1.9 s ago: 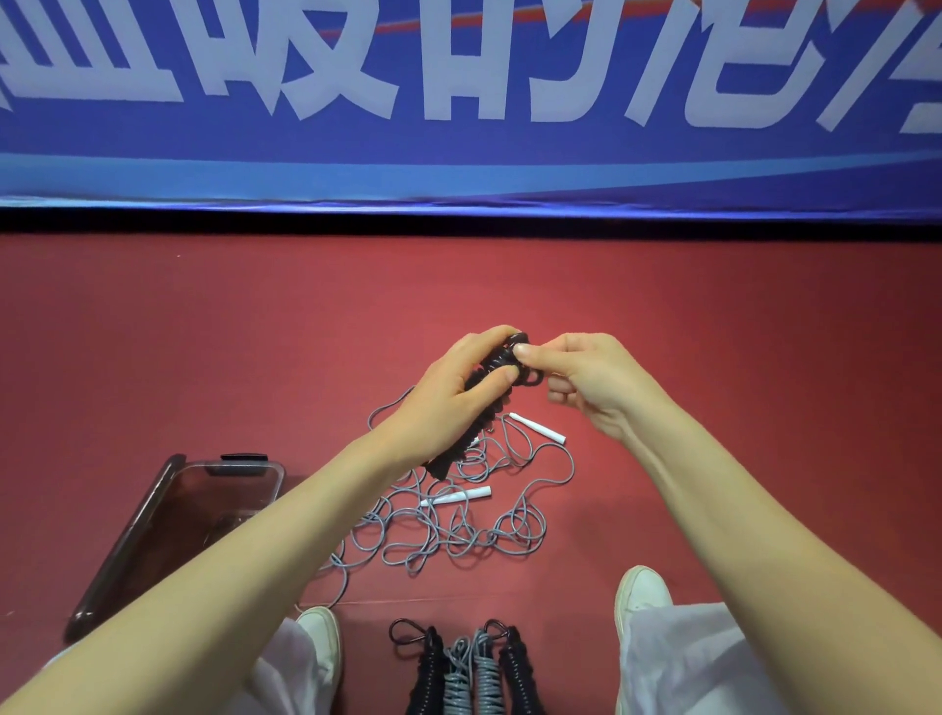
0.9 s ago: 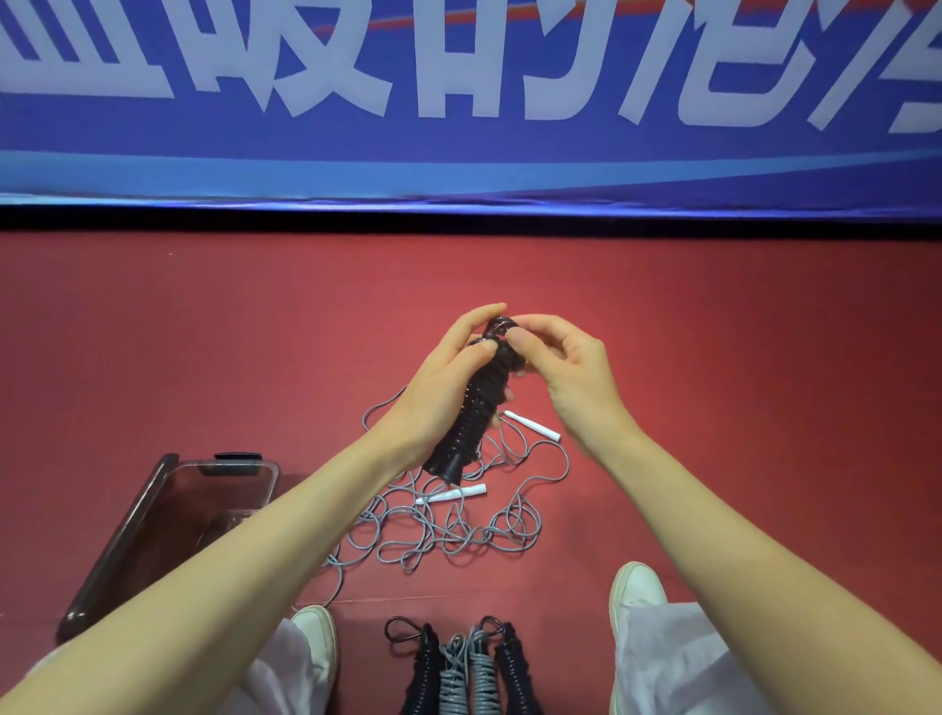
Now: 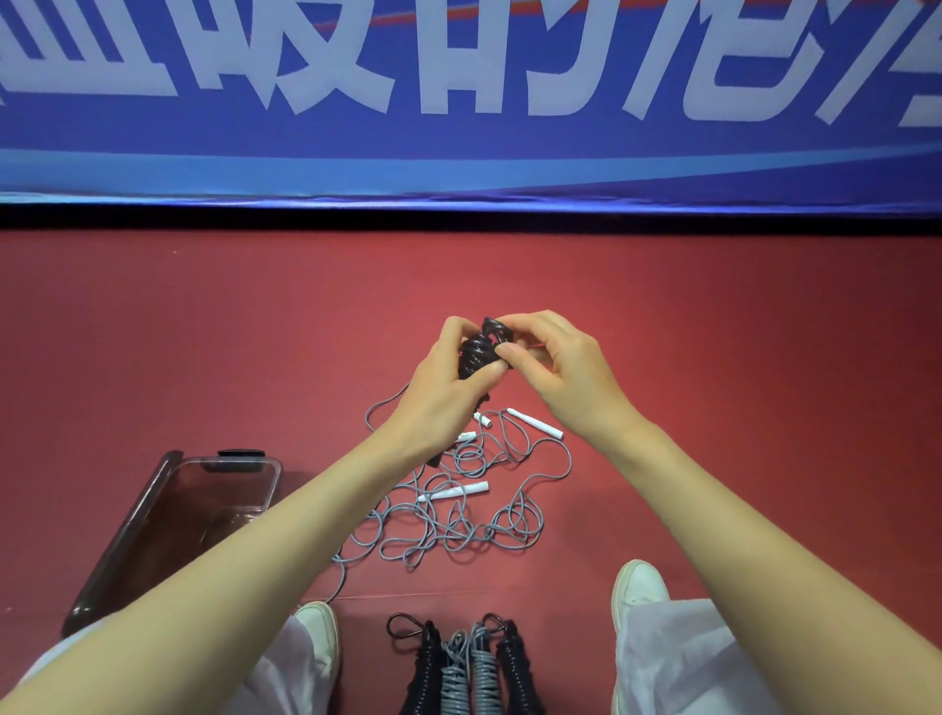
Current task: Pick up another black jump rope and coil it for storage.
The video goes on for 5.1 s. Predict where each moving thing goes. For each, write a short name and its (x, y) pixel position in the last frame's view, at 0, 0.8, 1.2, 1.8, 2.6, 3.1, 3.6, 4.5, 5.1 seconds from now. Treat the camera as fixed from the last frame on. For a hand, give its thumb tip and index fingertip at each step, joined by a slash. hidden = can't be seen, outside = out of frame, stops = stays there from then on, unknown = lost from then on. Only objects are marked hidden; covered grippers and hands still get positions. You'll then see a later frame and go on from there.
black jump rope: (474, 366) (480, 355) (477, 407) (494, 426) (498, 437) (493, 442) (496, 428) (467, 688) (470, 686)
left hand: (504, 360)/(488, 344) (505, 354)/(492, 340) (509, 361)/(510, 344) (520, 360)/(522, 379) (531, 371)/(539, 390) (523, 377)/(521, 392) (504, 403)/(503, 391) (451, 704)/(455, 677) (452, 706)/(459, 670)
right hand: (504, 346)/(493, 325) (501, 339)/(510, 331) (512, 320)/(515, 331) (527, 336)/(533, 333) (530, 339)/(548, 325) (533, 330)/(565, 322) (512, 375)/(503, 373) (464, 694)/(474, 666) (457, 685)/(474, 660)

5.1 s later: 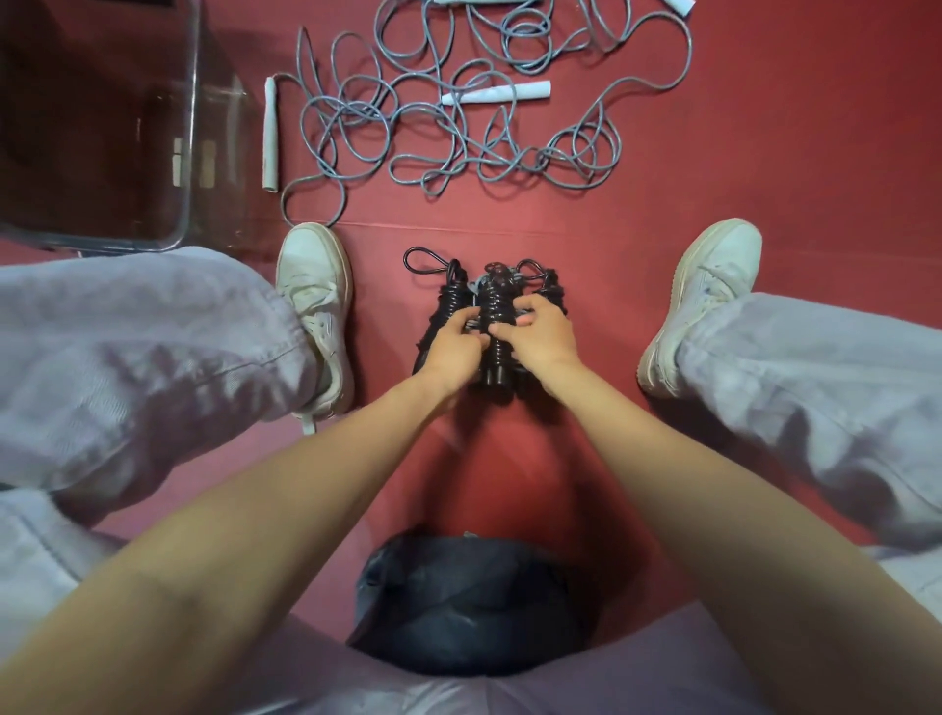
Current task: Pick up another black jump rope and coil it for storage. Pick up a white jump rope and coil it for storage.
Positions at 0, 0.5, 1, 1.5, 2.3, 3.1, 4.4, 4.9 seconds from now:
black jump rope: (497, 327) (465, 325) (469, 331) stops
white-handled jump rope with gray cord: (523, 100) (523, 100) (523, 100) (523, 100) (524, 9) outside outside hidden
left hand: (478, 343)/(487, 313) (443, 350)/(447, 318) (455, 332)/(454, 313) (449, 111)/(435, 86) (469, 81)/(466, 87) (397, 107)/(397, 118) (493, 45)/(481, 51) unknown
right hand: (486, 326)/(505, 305) (462, 334)/(473, 309) (467, 335)/(482, 314) (537, 109)/(549, 75) outside outside outside unknown

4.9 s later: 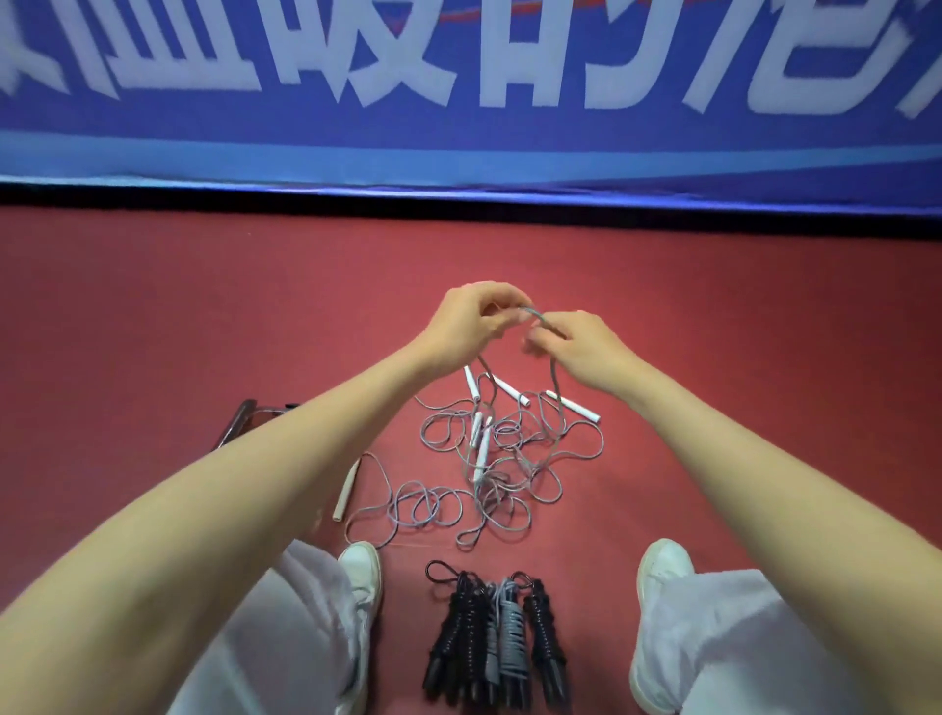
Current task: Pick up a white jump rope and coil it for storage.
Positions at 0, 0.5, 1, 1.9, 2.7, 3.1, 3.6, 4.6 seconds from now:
white-handled jump rope with gray cord: (508, 405) (503, 413) (507, 392) (522, 372) (533, 376) (517, 359) (474, 371) (500, 356)
left hand: (526, 318)/(529, 314) (499, 352)/(497, 351) (473, 356)/(469, 361) (459, 320)/(457, 351) (542, 407)/(546, 404) (531, 339)/(527, 345) (417, 328)/(411, 329) (499, 305)/(489, 313)
right hand: (528, 334)/(519, 337) (529, 385)/(529, 328) (560, 339)/(562, 301) (589, 279)/(583, 276) (580, 269)/(577, 286) (584, 266)/(522, 310) (586, 392)/(583, 404) (530, 351)/(538, 368)

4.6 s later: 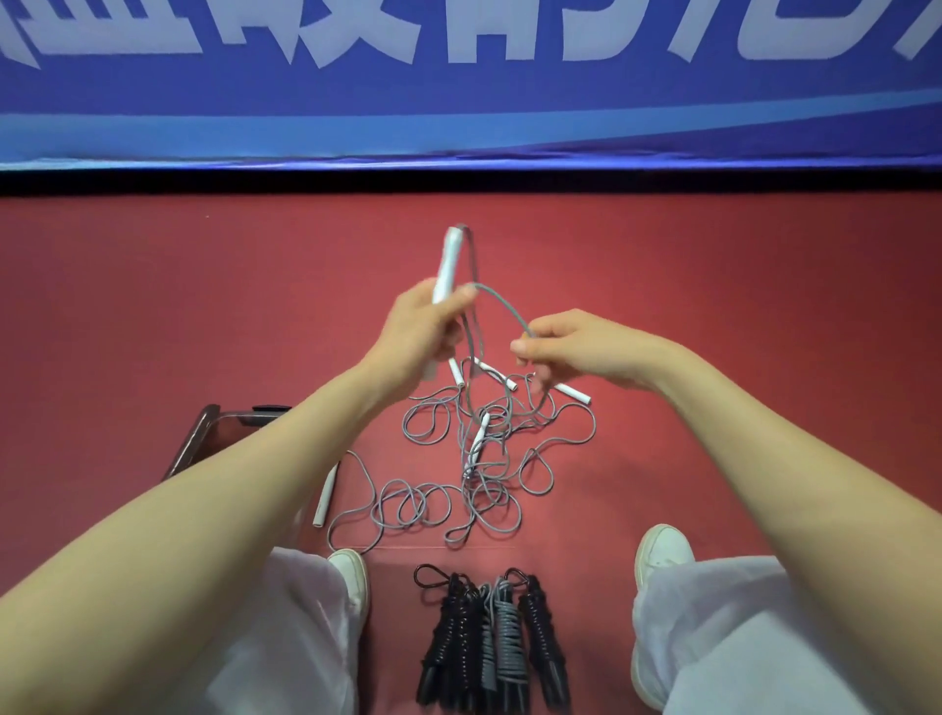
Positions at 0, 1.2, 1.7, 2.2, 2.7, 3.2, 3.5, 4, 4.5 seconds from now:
white-handled jump rope with gray cord: (478, 354) (496, 382) (516, 359) (520, 377) (492, 371) (505, 363) (492, 381) (508, 402) (480, 366)
left hand: (474, 296)/(461, 307) (429, 326)/(423, 323) (500, 284)/(494, 301) (512, 348)/(510, 338) (440, 332)/(437, 323) (451, 322)/(433, 338) (455, 370)/(447, 357) (470, 374)/(452, 392) (448, 278)/(433, 296)
right hand: (511, 347)/(521, 367) (560, 364)/(560, 377) (522, 342)/(531, 359) (518, 335)/(517, 353) (518, 331)/(521, 340) (590, 276)/(592, 287) (562, 294)/(562, 307) (579, 293)/(580, 318) (531, 362)/(541, 376)

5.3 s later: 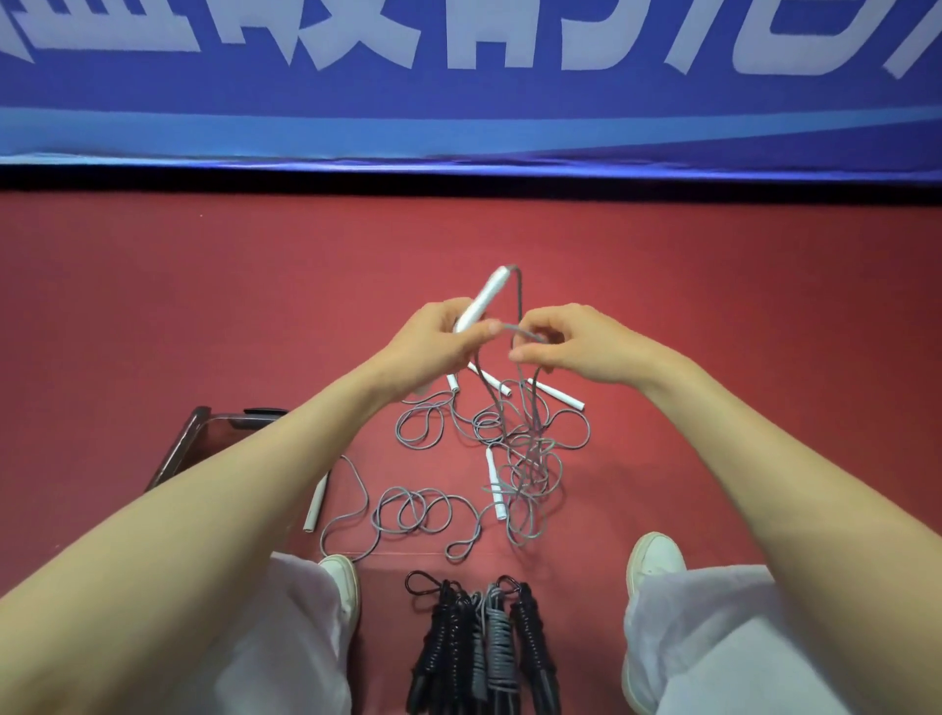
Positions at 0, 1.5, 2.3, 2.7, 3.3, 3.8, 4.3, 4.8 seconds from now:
white-handled jump rope with gray cord: (508, 386) (486, 357) (483, 365) (515, 382) (511, 376) (505, 369) (499, 359) (522, 346)
left hand: (501, 326)/(480, 334) (451, 271)/(438, 287) (435, 285)/(425, 294) (504, 314)/(496, 327) (504, 302)/(490, 318) (495, 338)/(496, 324) (468, 282)/(461, 293) (537, 327)/(540, 307)
right hand: (507, 354)/(521, 358) (536, 362)/(556, 377) (544, 366)/(550, 389) (507, 296)/(517, 318) (518, 317)/(523, 339) (513, 318)/(512, 343) (535, 307)/(527, 317) (542, 264)/(555, 249)

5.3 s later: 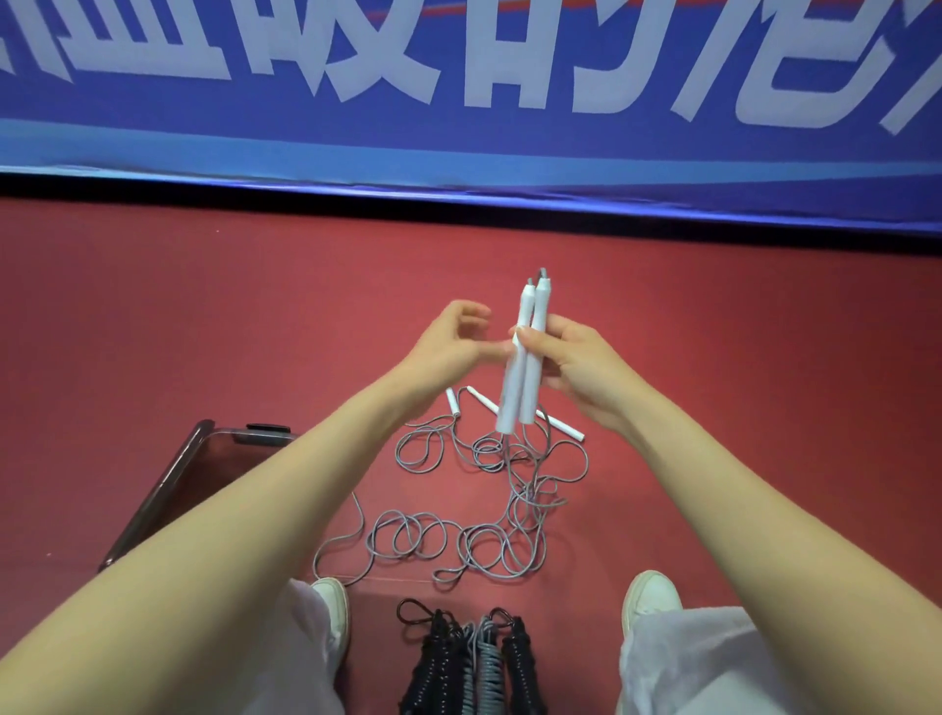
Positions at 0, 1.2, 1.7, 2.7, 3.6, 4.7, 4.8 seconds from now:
white-handled jump rope with gray cord: (521, 372) (486, 358) (492, 356) (530, 341) (554, 329) (510, 351) (505, 350)
left hand: (511, 347)/(493, 319) (469, 283)/(460, 296) (478, 276)/(471, 295) (502, 282)/(501, 268) (512, 296)/(505, 282) (508, 300)/(513, 304) (503, 298)/(509, 303)
right hand: (515, 334)/(506, 336) (509, 359)/(496, 303) (509, 357)/(505, 300) (506, 330)/(511, 308) (526, 338)/(535, 338) (494, 334)/(482, 350) (492, 340)/(482, 356)

